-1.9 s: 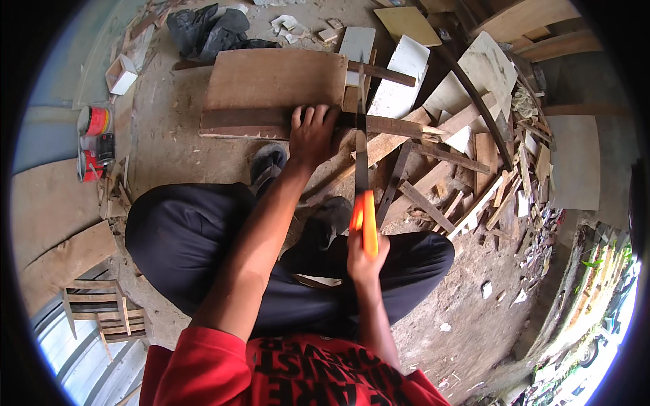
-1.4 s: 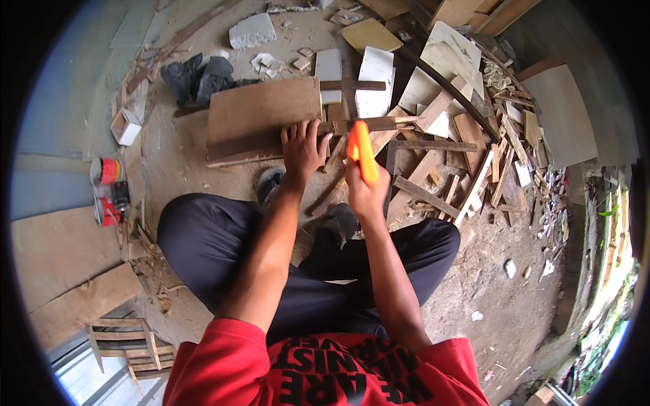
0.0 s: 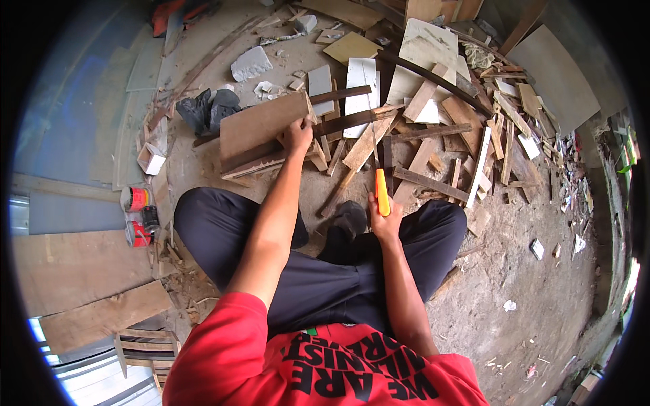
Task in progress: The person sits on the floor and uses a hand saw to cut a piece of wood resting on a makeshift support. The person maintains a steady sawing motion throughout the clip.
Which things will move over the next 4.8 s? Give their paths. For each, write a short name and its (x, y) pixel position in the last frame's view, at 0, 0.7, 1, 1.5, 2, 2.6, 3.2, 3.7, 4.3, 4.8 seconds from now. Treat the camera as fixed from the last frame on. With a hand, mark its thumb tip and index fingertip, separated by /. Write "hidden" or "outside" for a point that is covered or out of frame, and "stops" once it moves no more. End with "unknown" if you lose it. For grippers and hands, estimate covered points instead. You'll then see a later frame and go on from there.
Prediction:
hand saw with orange handle: (379, 166) (366, 153) (336, 156) (336, 168) (324, 135) (328, 137) (327, 134) (339, 162) (341, 167) (349, 194)
dark wooden strip with splintered end: (319, 130) (319, 126) (319, 129) (326, 131) (285, 141) (289, 139) stops
left hand: (321, 121)/(313, 125) (322, 133)/(315, 118) (318, 136)/(317, 124) (324, 139)/(319, 127) (317, 133)/(317, 121) (320, 131)/(319, 122) (319, 131)/(320, 124) (322, 132)/(322, 123) (321, 131)/(323, 124) (323, 136)/(322, 125)
right hand: (371, 195)/(376, 204) (366, 186)/(368, 194) (338, 182)/(344, 191) (341, 199)/(344, 209) (325, 149)/(332, 161) (335, 155)/(339, 169) (332, 152)/(334, 166) (346, 191)/(346, 203) (348, 193)/(349, 205) (354, 229)/(354, 239)

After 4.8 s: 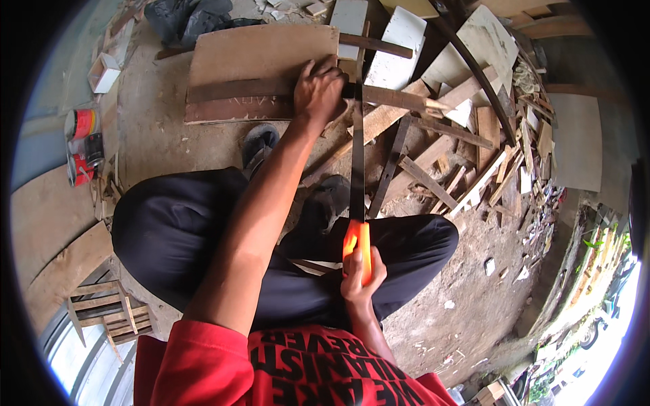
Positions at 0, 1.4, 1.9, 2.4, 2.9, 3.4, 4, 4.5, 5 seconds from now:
hand saw with orange handle: (357, 198) (419, 169) (410, 166) (405, 165) (403, 164) (399, 162) (367, 166) (362, 172) (369, 176)
dark wooden strip with splintered end: (292, 87) (341, 87) (347, 86) (345, 86) (340, 87) (337, 87) stops
left hand: (335, 95)/(339, 81) (339, 77)/(347, 66) (346, 81)/(350, 65) (341, 79)/(349, 67) (327, 85)/(351, 65) (335, 75)/(350, 67) (340, 96)/(332, 72) (341, 98)/(325, 76) (340, 96)/(323, 74)
right hand: (355, 248)/(350, 254) (404, 207)/(395, 210) (398, 206)/(390, 209) (394, 204)/(387, 210) (394, 204)/(386, 208) (389, 203)/(383, 206) (363, 212)/(361, 216) (359, 219)/(359, 227) (371, 222)/(368, 230)

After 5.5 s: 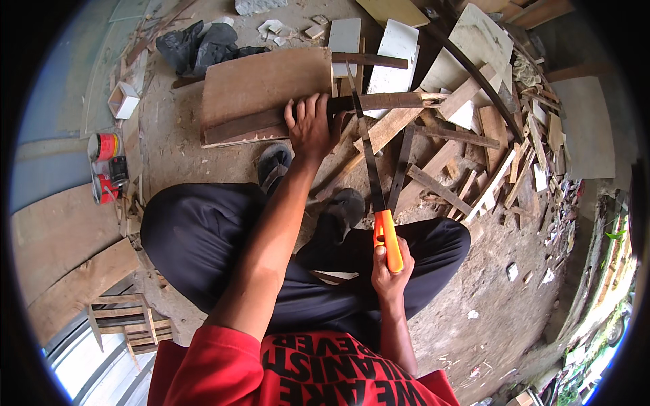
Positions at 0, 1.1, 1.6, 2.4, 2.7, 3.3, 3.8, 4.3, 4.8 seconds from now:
hand saw with orange handle: (376, 191) (366, 158) (406, 155) (400, 191) (397, 188) (381, 189) (367, 177) (362, 159) (364, 185)
dark wooden strip with splintered end: (334, 105) (343, 121) (346, 115) (336, 104) (333, 103) (335, 110) (346, 114) stops
left hand: (342, 113)/(324, 93) (345, 130)/(336, 109) (348, 124)/(336, 103) (344, 109)/(330, 95) (338, 109)/(326, 96) (340, 118)/(329, 102) (340, 99)/(336, 97) (339, 97)/(335, 99) (338, 92)/(334, 98)
right hand: (374, 243)/(383, 235) (363, 200)/(360, 210) (383, 215)/(378, 216) (383, 229)/(384, 239) (381, 230)/(382, 240) (369, 233)/(372, 244) (359, 219)/(365, 231) (354, 205)/(358, 218) (358, 237)/(361, 246)

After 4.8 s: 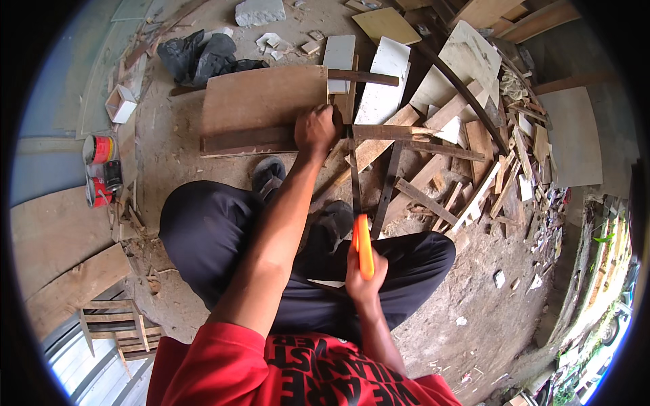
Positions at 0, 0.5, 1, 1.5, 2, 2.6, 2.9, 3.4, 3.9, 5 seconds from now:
hand saw with orange handle: (356, 198) (356, 224) (354, 213) (364, 193) (354, 196) (354, 147) (359, 217) (354, 207) (353, 171) (356, 131)
dark wooden strip with splintered end: (341, 131) (344, 135) (345, 133) (337, 113) (342, 123) (297, 128) stops
left hand: (333, 109)/(330, 115) (336, 113)/(332, 118) (335, 112)/(330, 115) (328, 98)/(322, 102) (333, 104)/(327, 108) stops
right hand: (350, 245)/(353, 255) (352, 272)/(351, 275) (346, 259)/(345, 266) (360, 242)/(365, 240) (340, 256)/(350, 264) (347, 183)/(351, 190) (351, 274)/(356, 277) (346, 263)/(348, 262) (346, 219)/(348, 218) (346, 164)/(349, 165)

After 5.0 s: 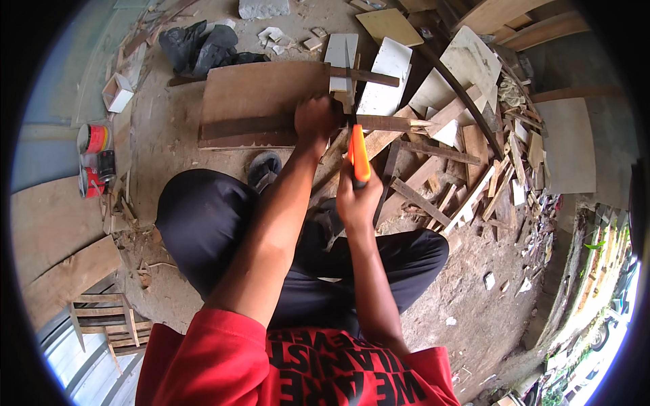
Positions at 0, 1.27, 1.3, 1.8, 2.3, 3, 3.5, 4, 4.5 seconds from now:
hand saw with orange handle: (356, 130) (350, 174) (353, 190) (350, 151) (353, 142) (352, 164) (359, 130) (358, 124) (358, 151)
right hand: (345, 162)/(347, 163) (344, 217)/(346, 218) (344, 235)/(346, 235) (342, 191)/(345, 191) (345, 182)/(345, 187) (342, 211)/(345, 212) (349, 168)/(351, 168) (347, 171)/(348, 169) (354, 199)/(354, 197)

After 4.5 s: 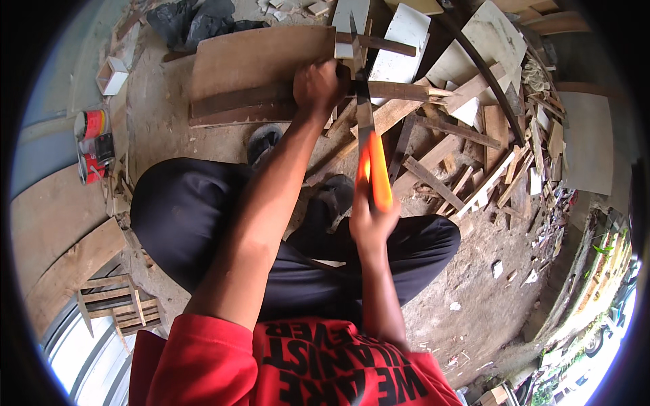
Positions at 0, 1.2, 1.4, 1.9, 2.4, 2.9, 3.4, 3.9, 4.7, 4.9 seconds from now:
hand saw with orange handle: (367, 127) (368, 96) (362, 129) (366, 95) (363, 91) (365, 123) (360, 168) (360, 191) (368, 107) (361, 164)
right hand: (361, 183)/(360, 180) (358, 145)/(358, 146) (353, 183)/(353, 184) (358, 142)/(357, 143) (351, 130)/(349, 139) (352, 181)/(352, 179) (352, 221)/(349, 219) (347, 243)/(347, 253) (353, 157)/(354, 172) (350, 217)/(351, 228)

